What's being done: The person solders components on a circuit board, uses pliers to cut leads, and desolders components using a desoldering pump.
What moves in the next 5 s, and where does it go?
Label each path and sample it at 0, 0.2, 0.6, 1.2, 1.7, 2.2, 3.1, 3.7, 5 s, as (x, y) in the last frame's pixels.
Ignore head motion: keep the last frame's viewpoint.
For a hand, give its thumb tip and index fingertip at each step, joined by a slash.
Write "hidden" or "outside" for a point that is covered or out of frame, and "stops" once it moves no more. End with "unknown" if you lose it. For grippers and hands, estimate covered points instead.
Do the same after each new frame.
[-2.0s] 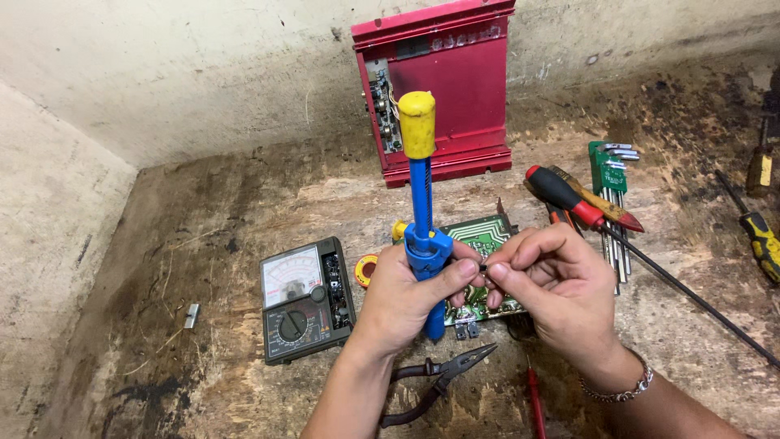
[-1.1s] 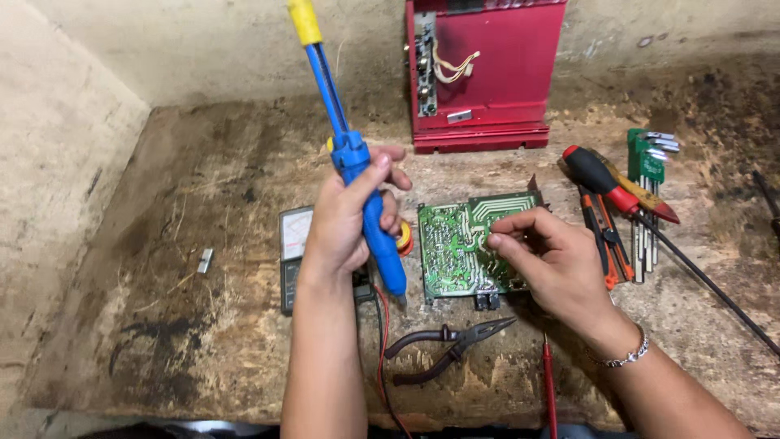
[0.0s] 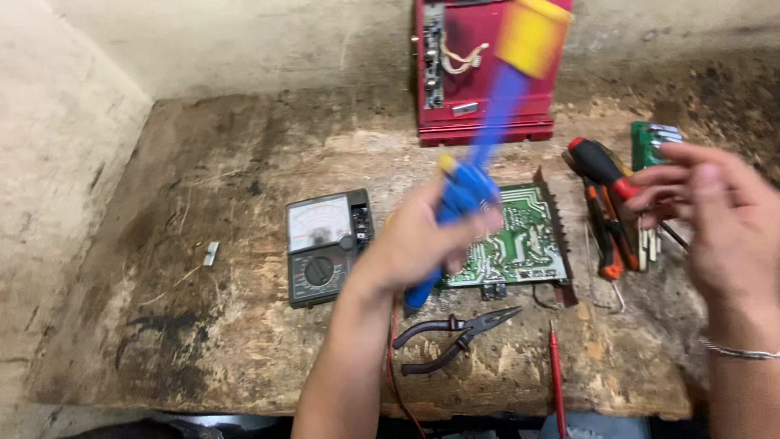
blue and yellow desoldering pump: (468, 189) (523, 258) (428, 383) outside outside (358, 162) (358, 173) (368, 173) (362, 169)
orange soldering iron: hidden hidden hidden outside (664, 387) (663, 293) (597, 328) (600, 335) (584, 334)
left hand: (496, 222)/(493, 205) (556, 305)/(537, 283) (471, 407)/(469, 384) outside outside/(595, 434) (333, 175)/(383, 144) (334, 184)/(361, 150) (341, 181)/(370, 150) (346, 164)/(366, 152)
right hand: (701, 165)/(666, 152) outside unknown

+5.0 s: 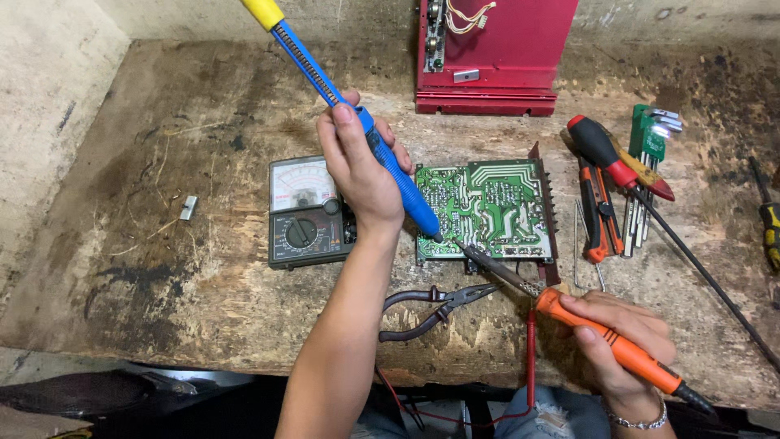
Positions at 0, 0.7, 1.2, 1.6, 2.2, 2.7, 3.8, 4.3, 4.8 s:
blue and yellow desoldering pump: (356, 122) (353, 121) (319, 119) (250, 131) (273, 122) (273, 123) (332, 122) (317, 130) (322, 131)
orange soldering iron: (570, 312) (584, 299) (566, 237) (659, 89) (648, 38) (652, 55) (603, 223) (653, 158) (623, 204)
green circuit board: (483, 211) (483, 211) (483, 211) (512, 174) (501, 151) (503, 158) (487, 202) stops
left hand: (338, 113)/(361, 104) (332, 113)/(355, 105) (287, 106)/(317, 97) (204, 126)/(253, 116) (231, 115)/(276, 109) (229, 115)/(277, 108) (294, 119)/(333, 99) (290, 142)/(319, 103) (293, 141)/(323, 105)
right hand: (580, 326)/(570, 299) (576, 324)/(578, 292) (550, 265)/(546, 232) (595, 133)/(633, 94) (578, 85)/(625, 36) (578, 97)/(631, 52) (546, 263)/(582, 222) (684, 150)/(672, 152) unknown

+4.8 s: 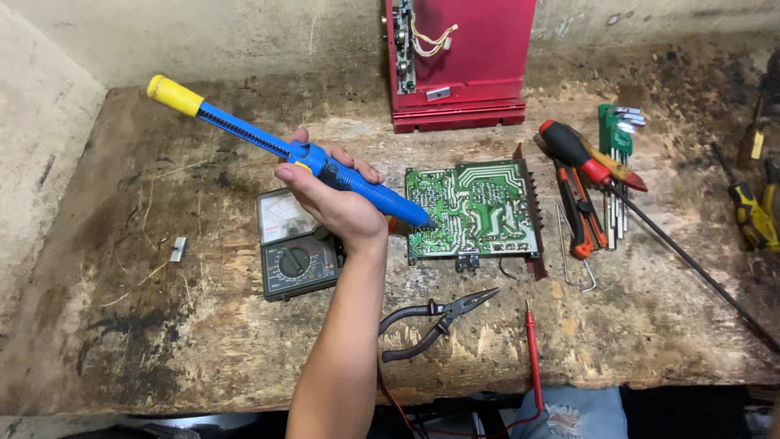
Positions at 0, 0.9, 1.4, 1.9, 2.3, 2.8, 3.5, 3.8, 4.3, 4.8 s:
blue and yellow desoldering pump: (307, 159) (334, 156) (291, 159) (339, 151) (356, 151) (362, 151) (319, 134) (376, 192) (431, 178) (454, 183)
orange soldering iron: (597, 200) (559, 280) (531, 288) (587, 263) (561, 267) (562, 270) (563, 270) (576, 272) (575, 275) (568, 275)
green circuit board: (470, 210) (482, 231) (491, 226) stops
left hand: (280, 171)/(305, 134) (313, 164)/(331, 135) (264, 174)/(291, 134) (326, 170)/(326, 132) (345, 169)/(341, 130) (352, 170)/(347, 131) (317, 143)/(324, 115) (401, 220)/(371, 192) (461, 204)/(431, 167) (474, 204)/(452, 171)

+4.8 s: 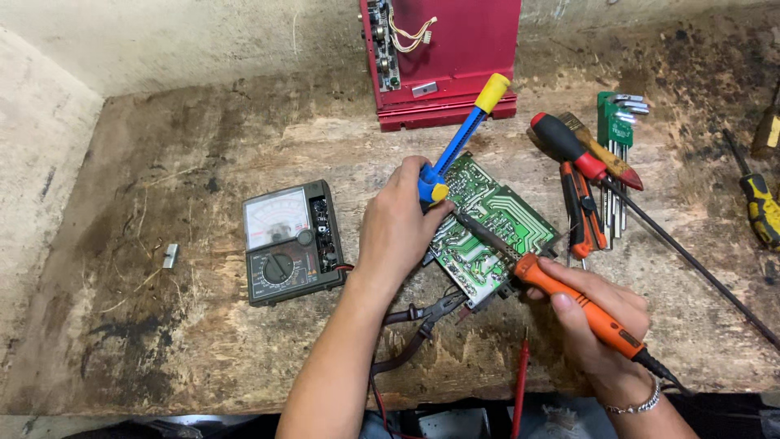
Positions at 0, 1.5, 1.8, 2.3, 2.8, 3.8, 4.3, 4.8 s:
blue and yellow desoldering pump: (430, 185) (346, 185) (300, 122) (334, 151) (336, 152) (486, 400) (543, 406) (350, 118)
orange soldering iron: (545, 280) (544, 283) (547, 278) (540, 282) (544, 278) (658, 251) (560, 305) (570, 264)
left hand: (452, 207)/(427, 173) (376, 188)/(344, 173) (301, 123)/(303, 99) (320, 165)/(328, 124) (322, 167)/(331, 127) (470, 415)/(475, 365) (545, 390)/(540, 375) (335, 133)/(379, 113)
right hand: (556, 293)/(546, 265) (557, 293)/(544, 267) (559, 284)/(545, 264) (557, 288)/(545, 265) (560, 284)/(546, 263) (718, 285)/(660, 242) (611, 346)/(553, 305) (592, 268)/(570, 247)

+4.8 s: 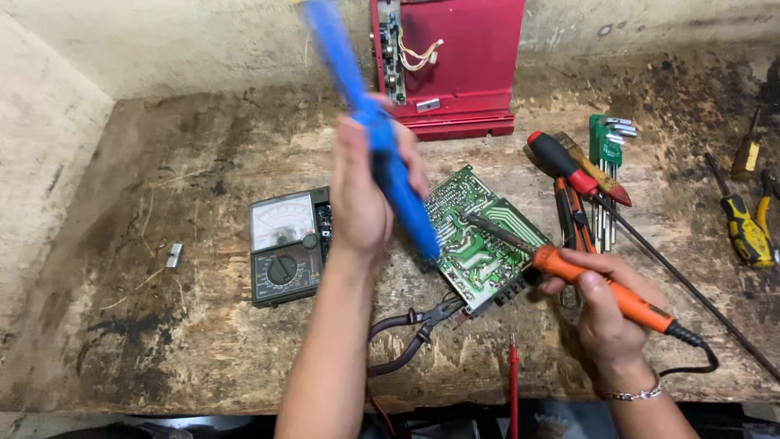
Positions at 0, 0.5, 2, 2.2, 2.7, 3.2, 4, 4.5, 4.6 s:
blue and yellow desoldering pump: (373, 124) (334, 154) (355, 168) (372, 175) (315, 137) (408, 185) (418, 186) stops
orange soldering iron: (565, 270) (550, 275) (547, 280) (545, 280) (588, 251) (570, 269) (587, 253) stops
left hand: (360, 137)/(398, 121) (311, 169)/(333, 131) (332, 190)/(349, 142) (361, 196)/(363, 151) (303, 137)/(332, 125) (401, 212)/(392, 184) (415, 211)/(400, 177) stops
right hand: (586, 274)/(566, 254) (567, 280)/(552, 263) (561, 288)/(548, 270) (560, 289)/(545, 271) (605, 267)/(587, 237) (562, 303)/(560, 264) (598, 257)/(590, 241) stops

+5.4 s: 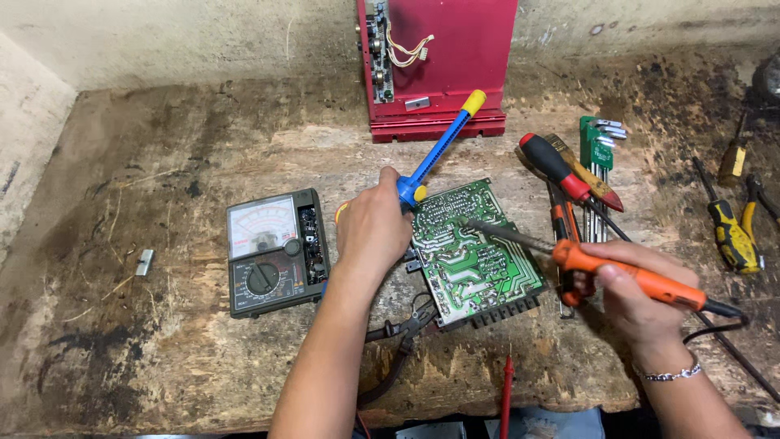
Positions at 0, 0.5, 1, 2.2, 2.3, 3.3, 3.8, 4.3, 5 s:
blue and yellow desoldering pump: (411, 190) (410, 189) (409, 190) (402, 183) (386, 178) (464, 396) (308, 130) (331, 149) (362, 150)
orange soldering iron: (585, 261) (574, 267) (574, 271) (614, 252) (643, 249) (648, 301) (537, 304) (539, 316) (542, 314)
left hand: (406, 216)/(395, 188) (405, 216)/(393, 186) (405, 217)/(392, 188) (411, 205)/(394, 187) (420, 193)/(399, 168) (448, 413)/(462, 363) (286, 146)/(314, 114) (313, 161)/(333, 129) (357, 153)/(368, 139)
right hand: (599, 265)/(589, 246) (589, 271)/(581, 255) (586, 277)/(581, 262) (642, 271)/(620, 242) (693, 279)/(654, 235) (703, 367)/(653, 297) (563, 338)/(541, 297) (564, 337)/(544, 305) (568, 332)/(550, 305)

